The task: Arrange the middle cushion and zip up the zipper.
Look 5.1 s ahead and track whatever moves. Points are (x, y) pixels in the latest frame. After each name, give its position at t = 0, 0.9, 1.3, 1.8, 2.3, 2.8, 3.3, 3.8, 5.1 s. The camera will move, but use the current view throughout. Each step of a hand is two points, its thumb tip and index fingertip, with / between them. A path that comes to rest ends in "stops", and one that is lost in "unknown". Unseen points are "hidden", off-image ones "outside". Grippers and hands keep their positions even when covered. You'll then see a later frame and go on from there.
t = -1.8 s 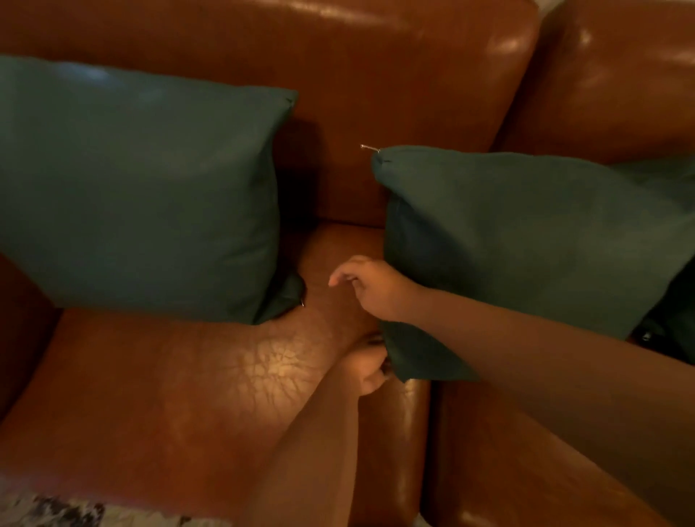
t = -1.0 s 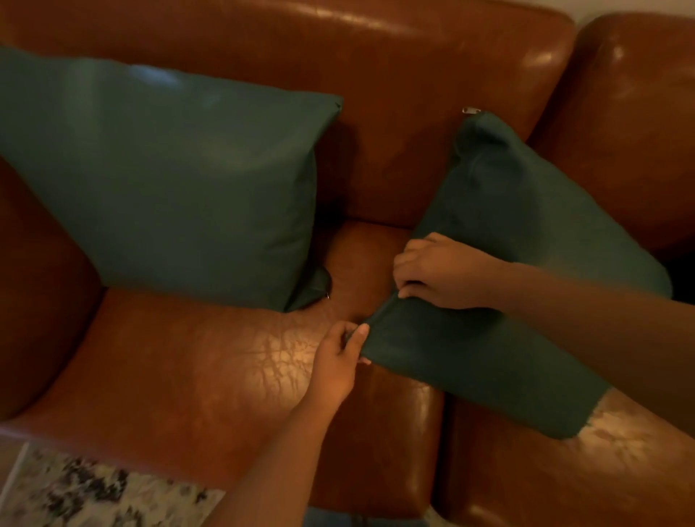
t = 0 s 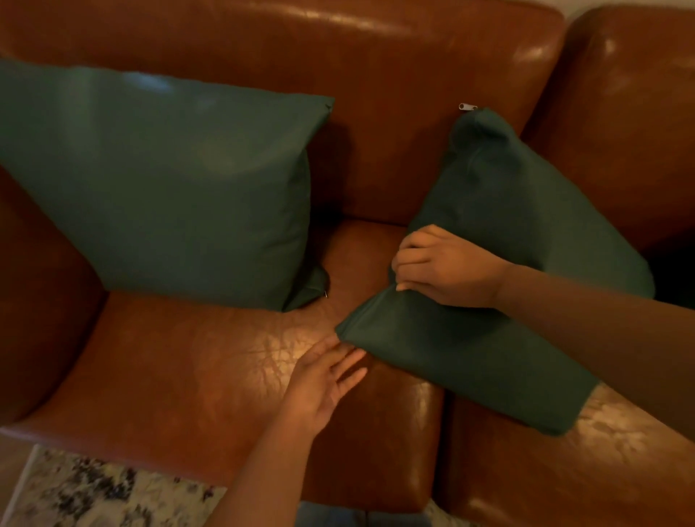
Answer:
dark green zippered cushion: (513, 285) (510, 285) (478, 294) (493, 290) (487, 299) (487, 298) (580, 221) (564, 233) (596, 243)
left hand: (349, 350)/(351, 334) (346, 328)/(348, 327) (306, 321)/(314, 329) (497, 261)/(482, 219) (437, 153)/(419, 139) (394, 158)/(386, 156) (403, 119)/(405, 117) (411, 122)/(407, 123) (433, 113)/(438, 111)
right hand: (395, 282)/(400, 281) (391, 287)/(397, 285) (460, 246)/(452, 245) (507, 257)/(507, 224) (598, 220)/(600, 217) (623, 230)/(618, 232) outside outside outside

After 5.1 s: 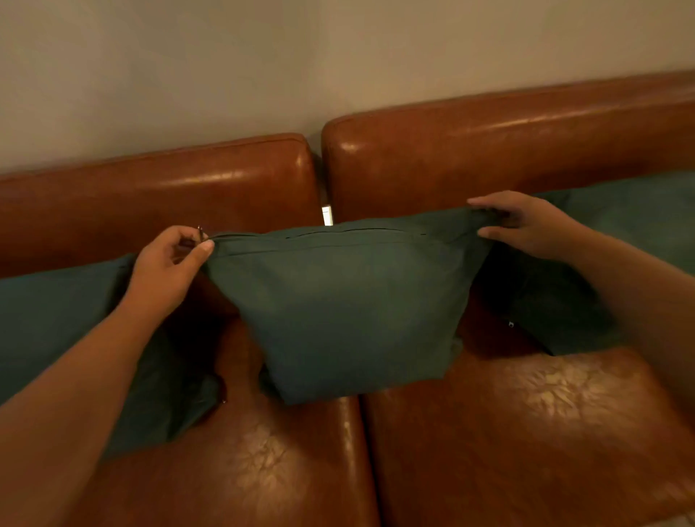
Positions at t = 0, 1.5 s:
dark green zippered cushion: (356, 304) (339, 273)
left hand: (210, 245)/(208, 245) (341, 261)/(324, 221)
right hand: (481, 232)/(467, 202) (351, 242)/(356, 211)

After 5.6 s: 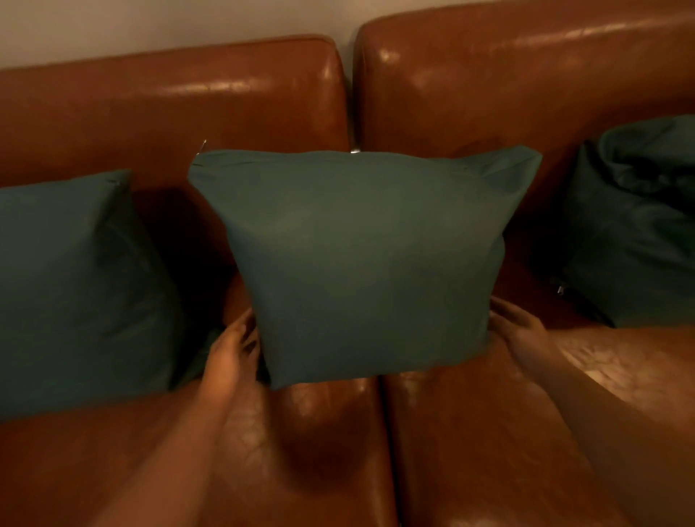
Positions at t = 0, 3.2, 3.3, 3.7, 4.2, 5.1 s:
dark green zippered cushion: (367, 261) (392, 268) (392, 268) (369, 262) (371, 270) (370, 259)
left hand: (257, 318)/(266, 306) (447, 72)/(447, 82) (418, 129)/(425, 115) (381, 277)/(372, 229) (323, 236)/(293, 196) (193, 157)/(198, 161)

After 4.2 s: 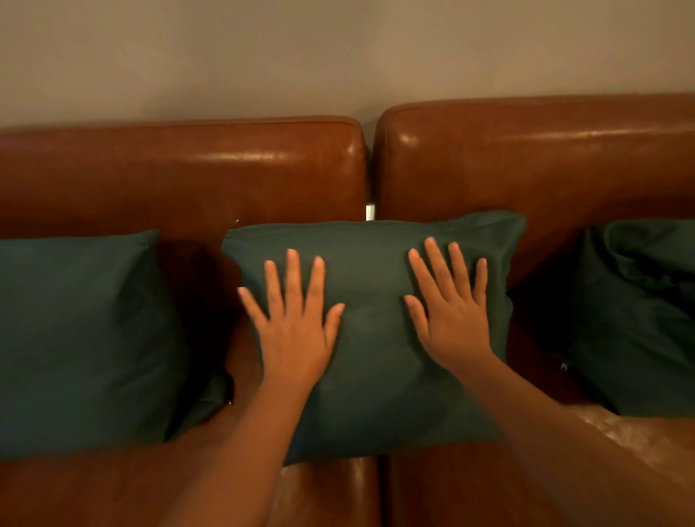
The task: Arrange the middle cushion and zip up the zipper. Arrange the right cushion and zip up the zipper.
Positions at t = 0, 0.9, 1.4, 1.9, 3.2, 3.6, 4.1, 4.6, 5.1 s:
dark green zippered cushion: (378, 335) (377, 321) (378, 330) (374, 321) (389, 301) stops
dark green zippered cushion: (638, 315) (638, 315) (638, 315) (638, 315) (638, 315) outside outside outside outside
left hand: (335, 303)/(310, 263) (220, 223)/(224, 225) (237, 260)/(225, 231) (367, 319)/(354, 278) outside/(670, 246) (654, 267)/(644, 242) (636, 276)/(639, 269) (687, 280)/(669, 251) (635, 258)/(673, 235)
right hand: (409, 293)/(415, 252) (533, 208)/(529, 215) (512, 245)/(523, 215) (375, 307)/(377, 267) outside outside outside outside outside

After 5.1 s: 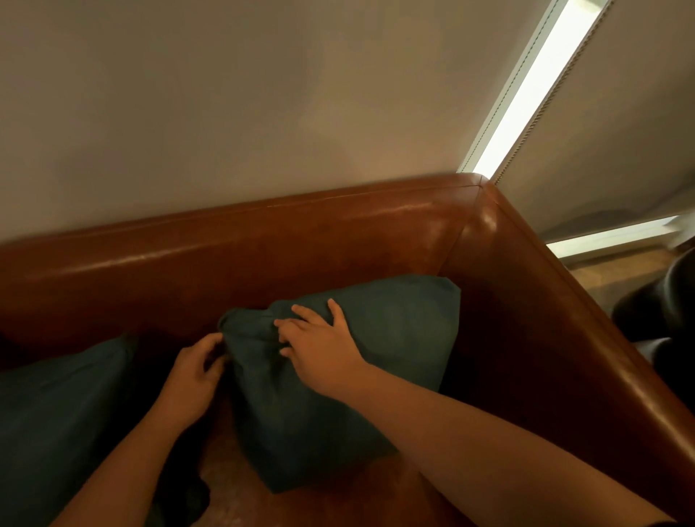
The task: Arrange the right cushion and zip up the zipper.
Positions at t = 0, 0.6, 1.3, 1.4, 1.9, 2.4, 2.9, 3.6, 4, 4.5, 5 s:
dark green zippered cushion: (339, 375) (342, 373) (349, 375) (351, 374) (358, 373) (358, 370) (360, 373) (372, 380) (370, 381) (364, 379) (349, 372)
left hand: (226, 358)/(244, 334) (194, 363)/(202, 358) (197, 366)/(211, 351) (201, 375)/(208, 362) (206, 390)/(217, 373) (200, 339)/(204, 323) (212, 353)/(202, 349) (225, 362)/(224, 354) (246, 354)/(246, 339) (211, 335)/(216, 331) (215, 359)/(210, 330)
right hand: (288, 346)/(281, 332) (292, 336)/(293, 339) (258, 330)/(252, 324) (255, 333)/(251, 327) (254, 352)/(255, 341) (272, 324)/(272, 325) (280, 325)/(283, 329) (266, 327)/(256, 331) (262, 325)/(257, 331) (281, 315)/(273, 307) (285, 309)/(272, 308)

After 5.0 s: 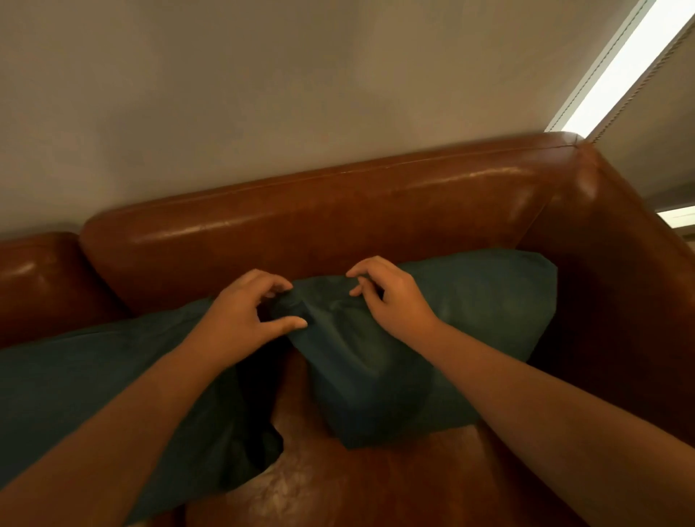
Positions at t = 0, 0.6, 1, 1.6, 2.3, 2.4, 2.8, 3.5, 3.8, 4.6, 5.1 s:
dark green zippered cushion: (418, 342) (399, 342) (399, 342) (405, 351) (423, 347) (422, 348) (425, 344) (428, 344) (437, 343) (388, 327) (386, 332)
left hand: (302, 321)/(295, 293) (328, 243)/(356, 240) (543, 263)/(543, 254) (489, 245)/(497, 236) (483, 279)/(472, 267) (481, 277)/(473, 276) (469, 260)/(464, 265) (435, 247)/(438, 252) (477, 249)/(472, 251) (505, 358)/(497, 356) (476, 377)/(482, 374)
right hand: (365, 277)/(351, 275) (459, 276)/(444, 274) (580, 289)/(561, 270) (510, 295)/(497, 281) (540, 276)/(526, 266) (528, 276)/(519, 263) (517, 284)/(507, 272) (524, 280)/(518, 285) (533, 318)/(523, 318) (511, 395)/(496, 384) (502, 384)/(503, 371)

